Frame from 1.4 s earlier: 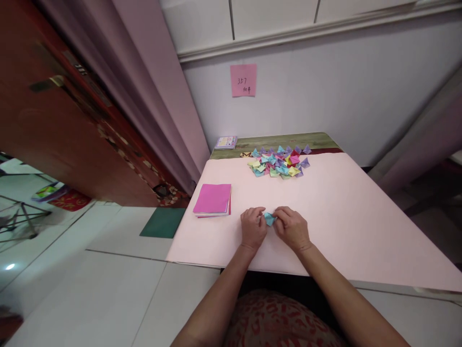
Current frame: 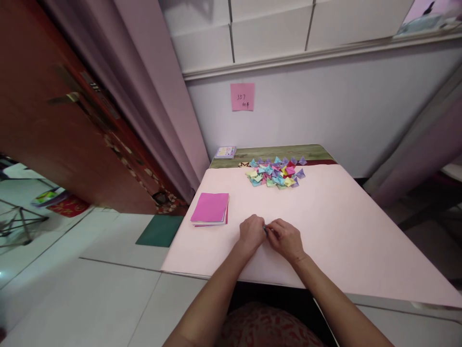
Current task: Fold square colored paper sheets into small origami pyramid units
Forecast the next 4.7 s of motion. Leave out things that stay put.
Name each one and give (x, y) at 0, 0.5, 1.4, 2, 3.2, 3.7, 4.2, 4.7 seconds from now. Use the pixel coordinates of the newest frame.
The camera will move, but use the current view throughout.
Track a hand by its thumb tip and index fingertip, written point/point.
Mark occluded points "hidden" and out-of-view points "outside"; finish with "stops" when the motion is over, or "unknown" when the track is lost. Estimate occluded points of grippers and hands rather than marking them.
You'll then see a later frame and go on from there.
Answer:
light blue origami unit: (266, 230) (264, 228) (260, 167) hidden hidden hidden hidden hidden
left hand: (262, 227)/(263, 229) (262, 227)/(263, 229) (260, 171)/(259, 170) (212, 206)/(211, 204) (223, 212)/(212, 207) (217, 211)/(213, 210) (213, 209)/(217, 214) (214, 209)/(214, 212)
right hand: (269, 228)/(267, 228) (270, 228)/(266, 227) (273, 219)/(270, 216) (273, 221)/(270, 221) stops

